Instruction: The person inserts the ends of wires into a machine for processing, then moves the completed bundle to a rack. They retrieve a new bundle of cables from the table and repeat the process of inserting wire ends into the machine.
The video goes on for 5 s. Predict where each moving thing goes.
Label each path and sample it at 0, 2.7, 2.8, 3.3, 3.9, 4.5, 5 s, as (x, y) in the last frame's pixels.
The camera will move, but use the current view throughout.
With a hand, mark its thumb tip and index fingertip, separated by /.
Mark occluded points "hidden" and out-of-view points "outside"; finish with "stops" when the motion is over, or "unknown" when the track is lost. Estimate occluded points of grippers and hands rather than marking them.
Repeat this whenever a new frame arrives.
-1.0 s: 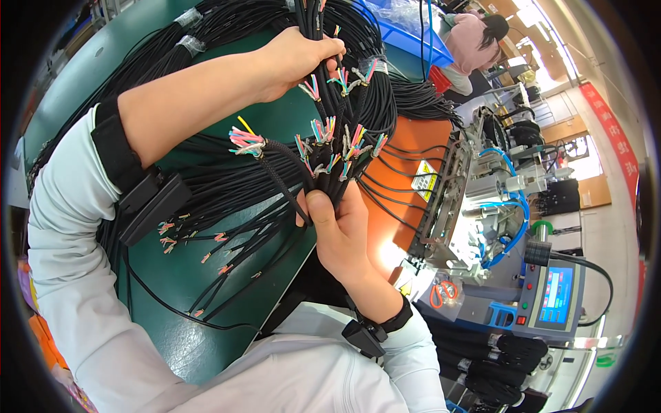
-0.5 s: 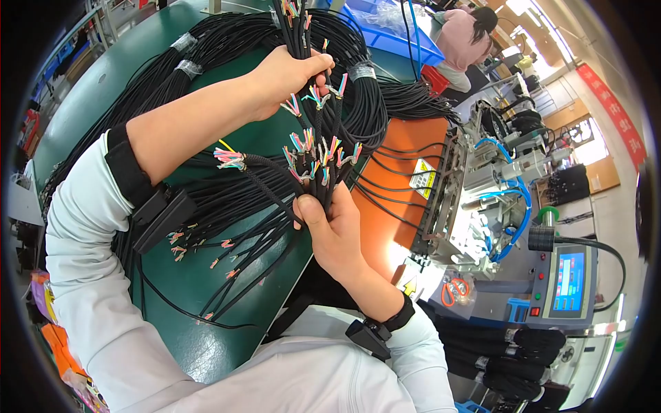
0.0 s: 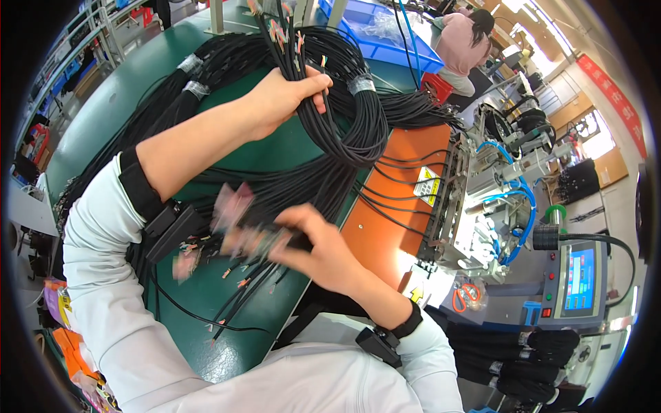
black cable bundle with taped bands: (346, 119) hidden hidden outside stops
black cable bundle with taped bands: (516, 388) (516, 388) (516, 388) (516, 388) (526, 390) (529, 394) hidden
left hand: (331, 78)/(329, 88) outside outside (407, 405)/(411, 404) (463, 371)/(471, 365) (482, 410)/(492, 398) unknown

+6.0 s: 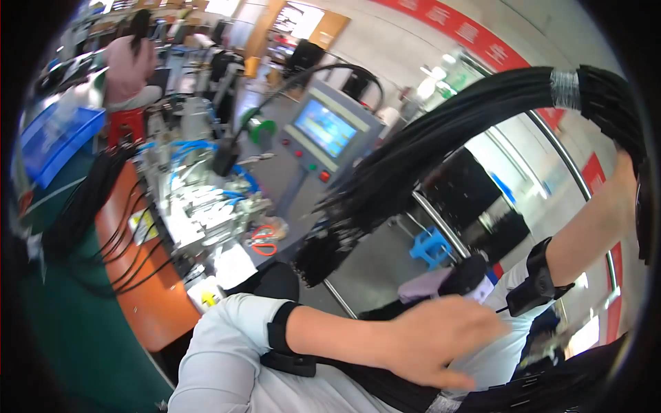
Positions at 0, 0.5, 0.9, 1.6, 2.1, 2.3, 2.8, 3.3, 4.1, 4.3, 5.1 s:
black cable bundle with taped bands: (604, 103) hidden hidden hidden (54, 225) (58, 228) (56, 233) (36, 236) (28, 226) (26, 219) (58, 194)
left hand: (456, 379)/(503, 322) outside/(539, 310) unknown

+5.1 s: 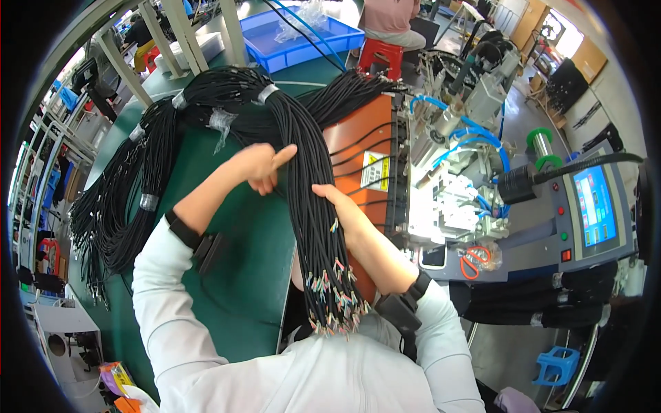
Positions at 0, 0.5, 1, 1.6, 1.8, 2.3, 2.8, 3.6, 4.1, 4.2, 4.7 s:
black cable bundle with taped bands: (271, 101) (268, 114) (268, 115) (269, 119) (268, 117) (265, 118) (273, 119) (276, 114) (283, 113) (281, 113) (288, 116)
left hand: (295, 158)/(273, 183) (307, 184)/(314, 192) (309, 191)/(312, 198) (307, 195)/(309, 201) (312, 195)/(313, 201) (305, 199)/(304, 205) (308, 200)/(306, 206) (263, 193)/(253, 170) (299, 182)/(311, 161) (301, 198)/(313, 173) (371, 242)/(387, 232)
right hand: (316, 187)/(299, 196) (323, 204)/(336, 203) (326, 225)/(343, 230) (345, 269)/(354, 262) (338, 236)/(347, 216) (314, 205)/(307, 209) (309, 212)/(308, 216) (380, 252)/(370, 252) (390, 254)/(374, 252) (390, 253)/(374, 252) (399, 264)/(365, 266)

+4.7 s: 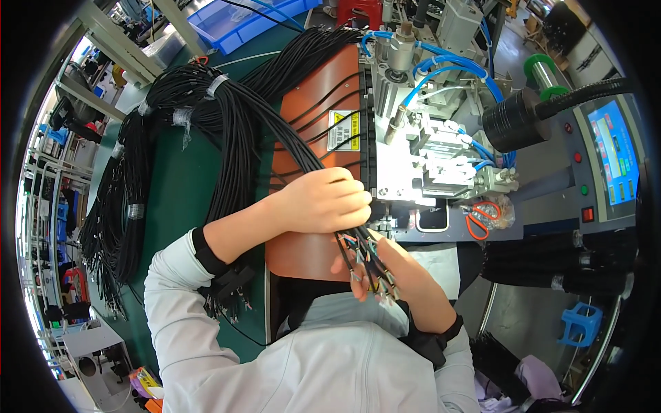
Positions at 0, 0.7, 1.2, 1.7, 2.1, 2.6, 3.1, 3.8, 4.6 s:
black cable bundle with taped bands: (223, 95) (248, 102) (277, 109) (278, 111) (275, 113) (272, 115) (269, 115) (255, 114) (253, 114)
left hand: (349, 213)/(363, 200) (358, 244)/(366, 231) (374, 239)/(380, 228) (379, 232)/(390, 216) (378, 235)/(383, 221) (380, 237)/(384, 226) (376, 236)/(382, 226) (375, 238)/(379, 230) (374, 231)/(381, 223)
right hand: (375, 239)/(340, 243) (386, 251)/(392, 234) (394, 239)/(404, 231) (384, 234)/(402, 225) (396, 231)/(404, 225) (392, 235)/(404, 226) (396, 235)/(405, 231) (404, 224)/(407, 226) (398, 226)/(401, 229)

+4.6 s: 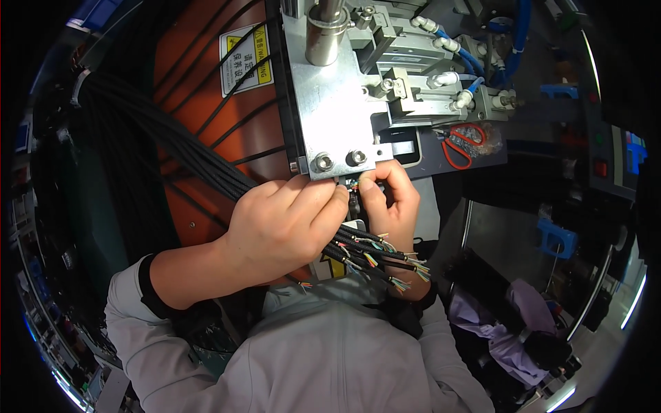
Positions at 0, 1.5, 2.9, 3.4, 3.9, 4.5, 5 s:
left hand: (321, 205)/(329, 191) (327, 233)/(341, 207) (322, 222)/(352, 204) (320, 217)/(334, 192) (308, 211)/(316, 196) (331, 230)/(349, 213) (336, 225)/(337, 209)
right hand: (357, 180)/(362, 183) (350, 223)/(363, 203) (370, 197)/(377, 198) (360, 182)/(367, 187) (357, 178)/(361, 179) (363, 229)/(375, 223) (348, 228)/(383, 206)

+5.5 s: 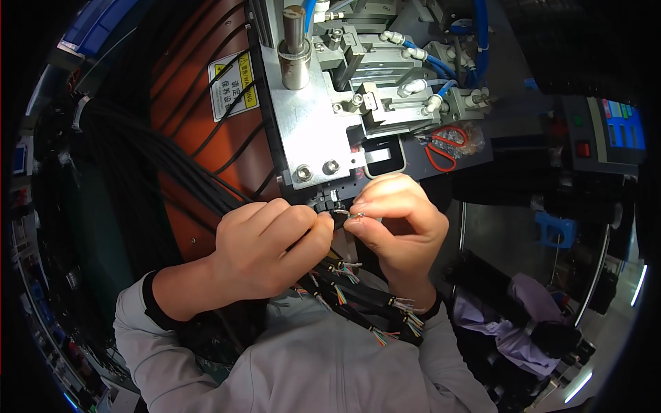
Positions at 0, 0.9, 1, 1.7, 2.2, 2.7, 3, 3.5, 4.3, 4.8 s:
left hand: (317, 229)/(321, 220) (309, 228)/(322, 206) (310, 227)/(321, 206) (308, 215)/(314, 200) (299, 227)/(304, 208) (323, 233)/(324, 214) (321, 232)/(317, 218) (318, 234)/(322, 217) (313, 231)/(324, 213) (313, 231)/(325, 211)
right hand: (342, 225)/(354, 210) (349, 194)/(353, 194) (349, 195)/(352, 195) (341, 188)/(348, 187) (344, 234)/(346, 223) (342, 224)/(353, 206) (333, 225)/(346, 209) (346, 231)/(360, 223) (353, 229)/(365, 223) (351, 197)/(358, 198)

